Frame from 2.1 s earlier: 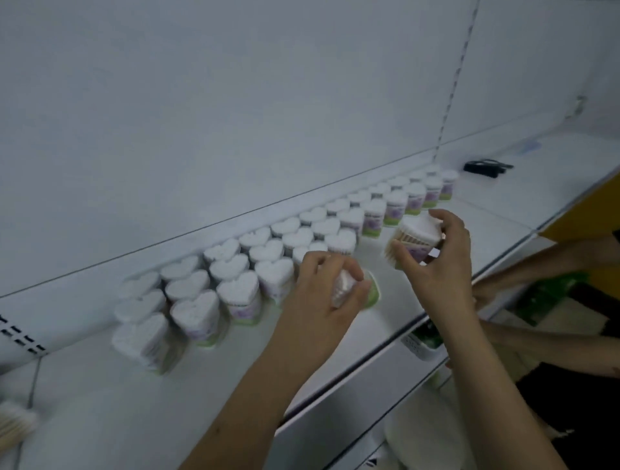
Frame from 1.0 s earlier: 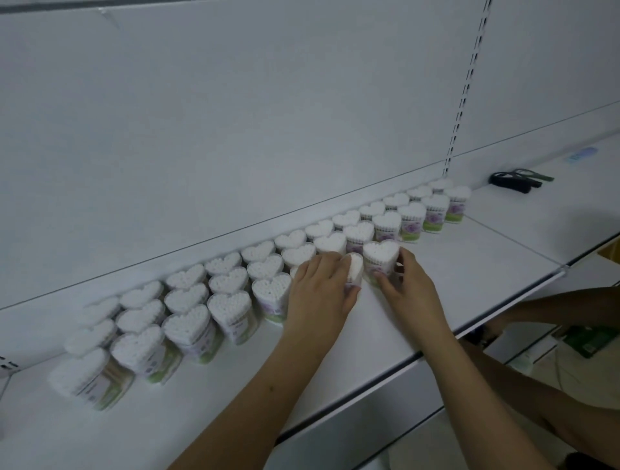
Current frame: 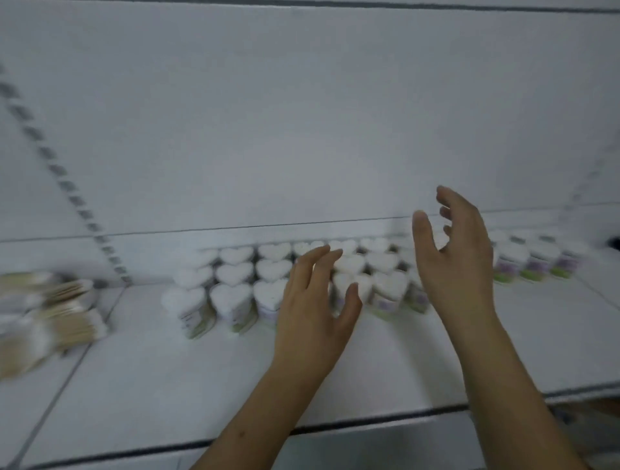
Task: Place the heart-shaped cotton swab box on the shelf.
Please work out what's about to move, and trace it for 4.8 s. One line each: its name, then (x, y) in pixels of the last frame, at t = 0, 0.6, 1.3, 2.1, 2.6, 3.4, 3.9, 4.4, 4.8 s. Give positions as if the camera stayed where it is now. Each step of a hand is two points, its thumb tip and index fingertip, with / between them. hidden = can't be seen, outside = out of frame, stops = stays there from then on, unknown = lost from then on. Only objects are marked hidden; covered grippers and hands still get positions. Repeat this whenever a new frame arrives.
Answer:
left hand: (352, 283)/(340, 251) outside outside unknown
right hand: (423, 214)/(440, 189) outside unknown

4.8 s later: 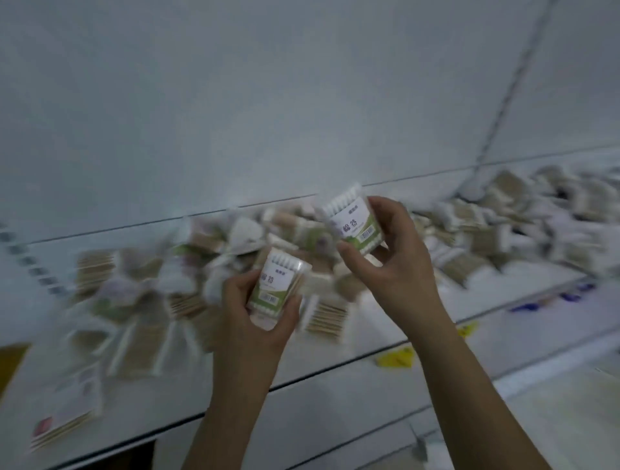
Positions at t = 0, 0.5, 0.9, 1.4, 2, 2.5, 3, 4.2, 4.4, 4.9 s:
heart-shaped cotton swab box: (277, 283) outside outside outside outside outside outside outside outside outside
heart-shaped cotton swab box: (352, 221) outside outside outside outside outside outside outside stops
left hand: (301, 299)/(267, 279) outside/(608, 278) outside outside outside outside outside outside outside outside
right hand: (338, 244)/(359, 207) outside outside outside outside outside outside outside outside outside

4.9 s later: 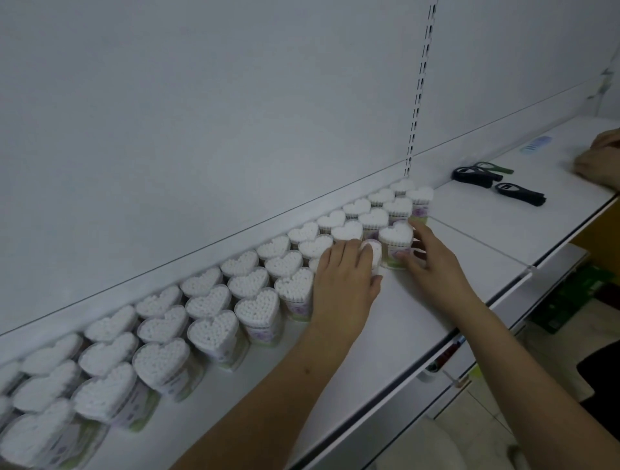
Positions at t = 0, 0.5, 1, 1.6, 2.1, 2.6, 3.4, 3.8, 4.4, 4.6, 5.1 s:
left hand: (374, 276)/(362, 253) (373, 264)/(351, 235) (103, 355)/(82, 315) unknown
right hand: (395, 252)/(402, 219) (387, 235)/(411, 195) outside unknown

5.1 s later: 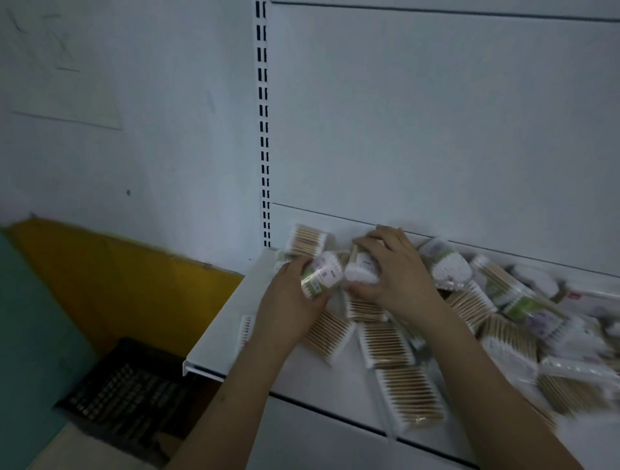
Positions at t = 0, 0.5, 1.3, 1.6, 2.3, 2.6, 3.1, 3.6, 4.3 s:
heart-shaped cotton swab box: (321, 274) (412, 291) hidden hidden hidden hidden hidden hidden hidden
heart-shaped cotton swab box: (363, 267) (549, 275) hidden hidden hidden hidden hidden hidden hidden
left hand: (330, 290)/(316, 258) (438, 314)/(413, 245) unknown
right hand: (345, 284)/(356, 247) (552, 261)/(548, 241) unknown

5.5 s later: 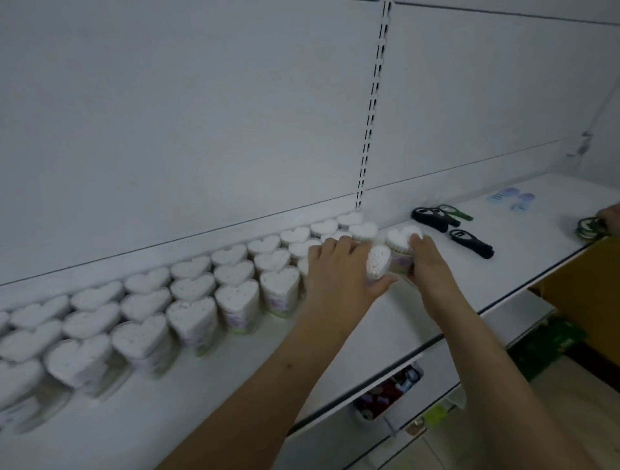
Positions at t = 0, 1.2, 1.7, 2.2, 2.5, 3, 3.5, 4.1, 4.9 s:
heart-shaped cotton swab box: (375, 263) (354, 261) hidden hidden hidden hidden hidden hidden hidden
heart-shaped cotton swab box: (403, 248) (378, 254) hidden hidden hidden hidden hidden hidden hidden
left hand: (392, 275)/(364, 248) (358, 269)/(335, 235) outside unknown
right hand: (414, 235)/(401, 238) (388, 248)/(406, 226) outside unknown

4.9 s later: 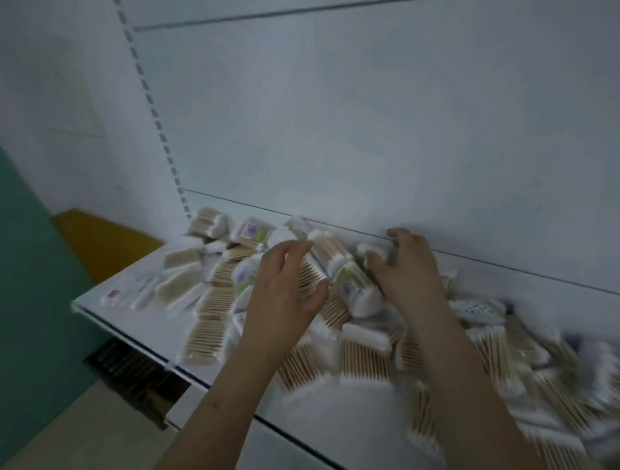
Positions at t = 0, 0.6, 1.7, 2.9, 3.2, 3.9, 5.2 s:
heart-shaped cotton swab box: (355, 287) (349, 294) outside hidden hidden hidden hidden
heart-shaped cotton swab box: (374, 256) (378, 260) outside hidden hidden hidden hidden
left hand: (326, 280)/(312, 246) (362, 310)/(347, 268) outside unknown
right hand: (368, 252)/(386, 233) (369, 267)/(389, 249) unknown

